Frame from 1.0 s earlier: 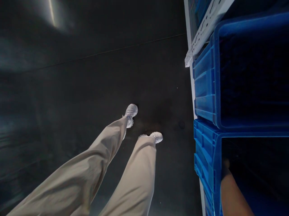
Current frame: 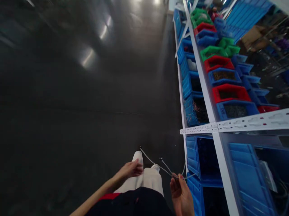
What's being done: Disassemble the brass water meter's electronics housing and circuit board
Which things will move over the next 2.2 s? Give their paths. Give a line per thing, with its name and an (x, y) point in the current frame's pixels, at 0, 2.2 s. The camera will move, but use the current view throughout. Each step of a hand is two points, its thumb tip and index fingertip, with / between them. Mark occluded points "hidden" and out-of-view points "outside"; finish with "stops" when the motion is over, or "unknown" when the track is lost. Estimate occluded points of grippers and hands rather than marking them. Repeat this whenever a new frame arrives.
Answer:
pair of grey sensor cables: (168, 172) outside
left hand: (141, 154)/(144, 160) outside
right hand: (180, 179)/(179, 179) outside

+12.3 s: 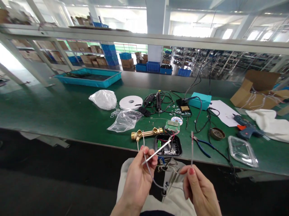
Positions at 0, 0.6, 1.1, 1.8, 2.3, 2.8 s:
silver metal plate with holes: (157, 151) (151, 152) (161, 197) hidden (146, 144) (143, 129)
pair of grey sensor cables: (174, 177) (173, 173) (167, 172) hidden (152, 75) (143, 83)
left hand: (146, 150)/(148, 153) (141, 152)/(138, 155) (155, 169)/(153, 189) unknown
right hand: (187, 170)/(180, 178) (177, 175)/(175, 187) (180, 183)/(173, 182) unknown

